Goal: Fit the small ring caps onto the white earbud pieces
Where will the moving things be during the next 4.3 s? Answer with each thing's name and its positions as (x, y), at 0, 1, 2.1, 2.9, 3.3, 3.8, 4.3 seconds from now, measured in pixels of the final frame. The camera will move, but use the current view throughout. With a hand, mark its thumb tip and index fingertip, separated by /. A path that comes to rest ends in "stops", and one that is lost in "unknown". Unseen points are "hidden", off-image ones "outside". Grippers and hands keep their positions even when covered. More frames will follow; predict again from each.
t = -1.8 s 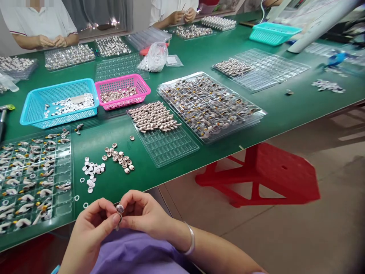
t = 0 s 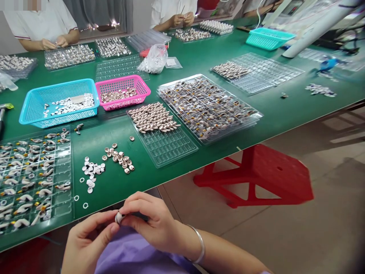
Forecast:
white earbud piece with metallic cap: (119, 218) (121, 224) (121, 227) (121, 227) (121, 226) (120, 228) (120, 234)
left hand: (117, 226)/(118, 215) (119, 232)/(121, 221) (118, 233)/(119, 223) (117, 238)/(122, 227) (116, 237)/(122, 225) (116, 236)/(121, 229) (113, 237)/(120, 237)
right hand: (123, 220)/(117, 218) (128, 224)/(120, 224) (129, 227)/(120, 227) (130, 228)/(121, 227) (128, 229)/(120, 226) (123, 234)/(120, 230) (121, 236)/(122, 236)

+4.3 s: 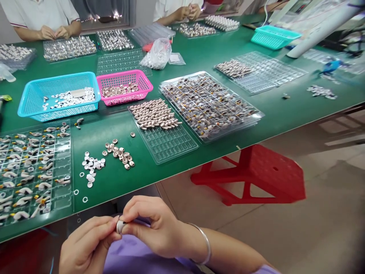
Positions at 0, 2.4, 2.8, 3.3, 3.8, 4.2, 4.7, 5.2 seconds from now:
white earbud piece with metallic cap: (120, 227) (124, 226) (120, 211) (158, 122) (147, 127) hidden hidden hidden
white earbud piece with yellow tab: (63, 180) (63, 180) (63, 180) (63, 180) (63, 180) (59, 186) (57, 201) (96, 211)
left hand: (113, 230)/(120, 230) (123, 233)/(128, 227) (118, 213)/(126, 203) unknown
right hand: (121, 229)/(122, 229) (131, 226)/(124, 233) (131, 217)/(123, 224) (163, 123)/(157, 122) (153, 133)/(147, 131) (62, 190)/(64, 189) (47, 206)/(58, 202) (90, 235)/(96, 197)

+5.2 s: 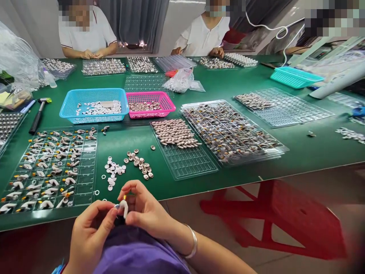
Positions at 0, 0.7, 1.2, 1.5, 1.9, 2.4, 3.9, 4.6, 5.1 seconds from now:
white earbud piece with yellow tab: (124, 208) (137, 209) (136, 205) (135, 207) (131, 210) (143, 202) (141, 203) (139, 205) (140, 208)
left hand: (116, 211)/(117, 211) (125, 215)/(129, 214) (121, 211)/(125, 210) (119, 209)/(124, 211) (119, 212)/(126, 214) (115, 204)/(112, 211) (130, 208)/(133, 200) (128, 208)/(131, 199) (124, 220)/(124, 205)
right hand: (123, 227)/(123, 195) (134, 210)/(134, 215) (126, 204)/(131, 209) (126, 204)/(129, 209) (126, 207)/(130, 211) (136, 200)/(140, 203) (132, 205)/(135, 206) (132, 209)/(134, 210) (129, 218)/(133, 213)

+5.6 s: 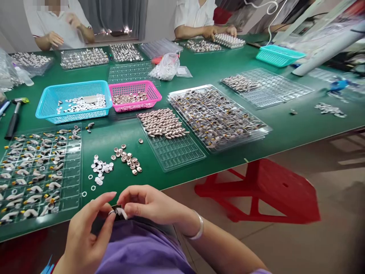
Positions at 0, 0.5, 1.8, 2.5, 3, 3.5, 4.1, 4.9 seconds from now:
white earbud piece with yellow tab: (121, 212) (127, 215) (132, 205) (157, 179) (157, 178) (142, 203) (140, 194) (137, 196)
small rose-gold ring cap: hidden hidden hidden (136, 163) (131, 161) (131, 175) (129, 199) (129, 201)
left hand: (109, 214)/(112, 195) (107, 211)/(112, 201) (127, 202)/(128, 203) (137, 165)/(137, 165) (133, 162)/(133, 162) (129, 193)/(135, 183) (130, 205)/(129, 195) (125, 205)/(130, 202)
right hand: (122, 211)/(119, 208) (129, 219)/(122, 205) (127, 214)/(128, 205) (151, 182)/(152, 185) (151, 180)/(152, 184) (141, 204)/(140, 210) (136, 201)/(140, 202) (132, 204)/(138, 203)

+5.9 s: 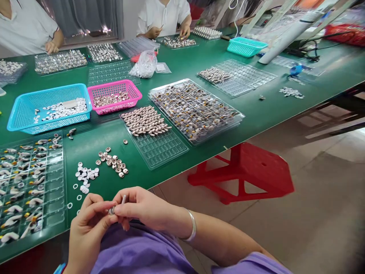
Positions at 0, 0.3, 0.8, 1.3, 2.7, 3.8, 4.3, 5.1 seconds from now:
white earbud piece with yellow tab: (121, 203) (123, 204) (119, 217) (116, 221) (121, 223) (122, 214) (122, 217) (119, 217)
small rose-gold ring cap: (112, 212) (113, 216) (111, 213) (119, 207) (123, 215) stops
left hand: (115, 214)/(114, 206) (119, 216)/(117, 208) (109, 214)/(116, 206) (105, 214)/(103, 197) (120, 215)/(112, 215) (117, 220)/(115, 212) (118, 225)/(120, 215) (116, 224)/(119, 213)
right hand: (112, 213)/(115, 213) (112, 220)/(118, 214) (121, 208)/(115, 217) (122, 224)/(111, 213) (119, 226)/(116, 215) (119, 222)/(119, 215) (119, 219)/(121, 216) (126, 206)/(121, 213)

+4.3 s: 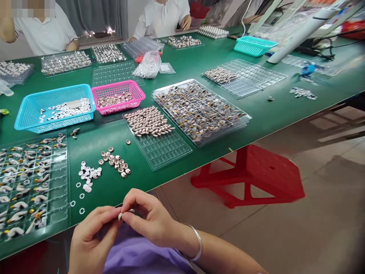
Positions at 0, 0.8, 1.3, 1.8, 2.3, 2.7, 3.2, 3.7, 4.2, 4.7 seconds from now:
white earbud piece with yellow tab: (124, 215) (121, 216) (120, 217) (122, 220) (121, 218) (119, 218) (117, 219) (116, 219) (120, 218) (119, 218)
left hand: (120, 223)/(122, 214) (118, 223)/(121, 212) (119, 221)/(121, 211) (118, 226)/(125, 218) (119, 223)/(124, 214) (114, 219)/(120, 211) (111, 223)/(116, 214) (111, 224)/(114, 216) (116, 225)/(123, 215) (119, 224)/(118, 218)
right hand: (121, 218)/(123, 214) (128, 205)/(123, 212) (124, 221)/(125, 219) (119, 221)/(124, 217) (117, 219)/(125, 211) (122, 218)/(124, 212) (116, 242)/(119, 218) (119, 227)/(117, 222) (124, 219)/(118, 219) (125, 221)/(117, 218)

